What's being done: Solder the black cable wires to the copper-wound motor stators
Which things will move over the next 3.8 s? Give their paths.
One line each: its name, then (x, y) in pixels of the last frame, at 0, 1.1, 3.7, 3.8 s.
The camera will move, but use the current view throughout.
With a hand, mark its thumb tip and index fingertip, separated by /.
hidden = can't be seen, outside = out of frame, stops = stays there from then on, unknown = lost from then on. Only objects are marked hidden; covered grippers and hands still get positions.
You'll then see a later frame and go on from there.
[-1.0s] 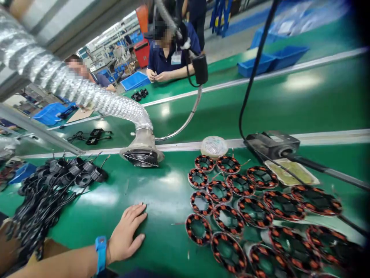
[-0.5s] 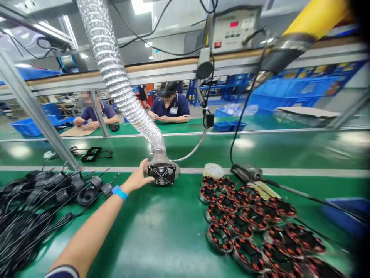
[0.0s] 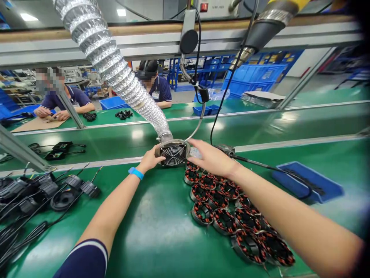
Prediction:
fume extractor fan with foil duct: (173, 151) hidden (162, 165) (162, 165)
black cable with round motor cap: hidden hidden (146, 207) (157, 213)
black cable with round motor cap: hidden hidden (157, 232) (159, 249)
left hand: (165, 158)/(162, 144) (160, 149)/(153, 136) (136, 228)/(139, 219) (150, 237)/(154, 224)

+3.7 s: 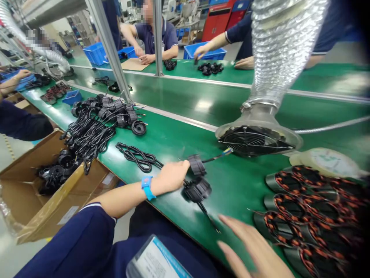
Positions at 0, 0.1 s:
black cable with round motor cap: (195, 166) (210, 178)
black cable with round motor cap: (198, 190) (198, 202)
left hand: (179, 174)/(185, 170) (190, 188)/(198, 183)
right hand: (224, 245)/(217, 221) (198, 216)/(198, 193)

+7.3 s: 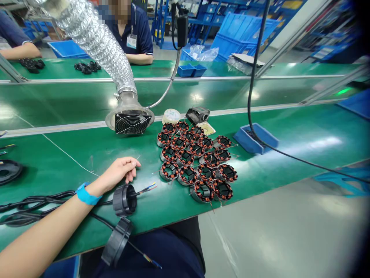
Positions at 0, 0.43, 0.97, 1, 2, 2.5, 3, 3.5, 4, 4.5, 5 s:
black cable with round motor cap: (124, 200) (124, 200) (124, 200) (124, 200) (124, 200) (124, 200) (124, 200) (127, 200) (127, 191) (128, 194) (129, 195)
gray soldering iron: hidden (182, 184) (151, 175) (151, 174) (151, 172) (156, 169) (154, 169) (172, 172) (170, 174) (166, 173) (166, 175)
copper-wound motor stator: (169, 171) (168, 170) (143, 169) (143, 169) (144, 166) (148, 163) (146, 163) stops
left hand: (141, 164)/(140, 167) (148, 182)/(146, 183) (136, 161)/(132, 168) (136, 162)/(131, 169) (141, 160)/(137, 170) (137, 170)/(135, 175) (138, 161)/(136, 168) (139, 189)/(140, 192) (139, 168)/(138, 174) (139, 167)/(138, 173) (142, 171)/(146, 172)

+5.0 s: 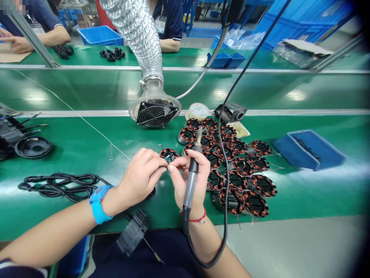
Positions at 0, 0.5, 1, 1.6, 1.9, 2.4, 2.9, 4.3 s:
black cable with round motor cap: (148, 190) (139, 179) (139, 181) (140, 184) stops
gray soldering iron: (192, 176) (176, 169) (197, 170) (199, 176) (196, 169) (198, 174) stops
left hand: (164, 167)/(167, 169) (148, 153)/(148, 154) stops
right hand: (170, 166)/(186, 153) (170, 164)/(173, 147) (180, 162)/(179, 151) (177, 166)/(179, 158) (179, 163)/(184, 156) (176, 166)/(181, 161) stops

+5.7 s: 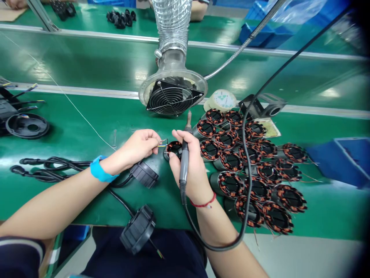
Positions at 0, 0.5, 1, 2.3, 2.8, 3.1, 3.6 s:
black cable with round motor cap: (145, 174) (144, 174) (145, 175) (145, 182) stops
gray soldering iron: (185, 158) (185, 159) (182, 157) (193, 160) (180, 156) (207, 178) (210, 204)
left hand: (157, 143)/(159, 145) (156, 143)/(159, 145) (157, 141)/(155, 142) (164, 151)/(165, 155) (158, 149)/(156, 155) stops
right hand: (171, 154)/(176, 133) (170, 151)/(178, 134) (167, 149)/(172, 134) (171, 151)/(184, 133) (169, 150)/(171, 131) (187, 160)/(191, 141) (186, 184)/(190, 178)

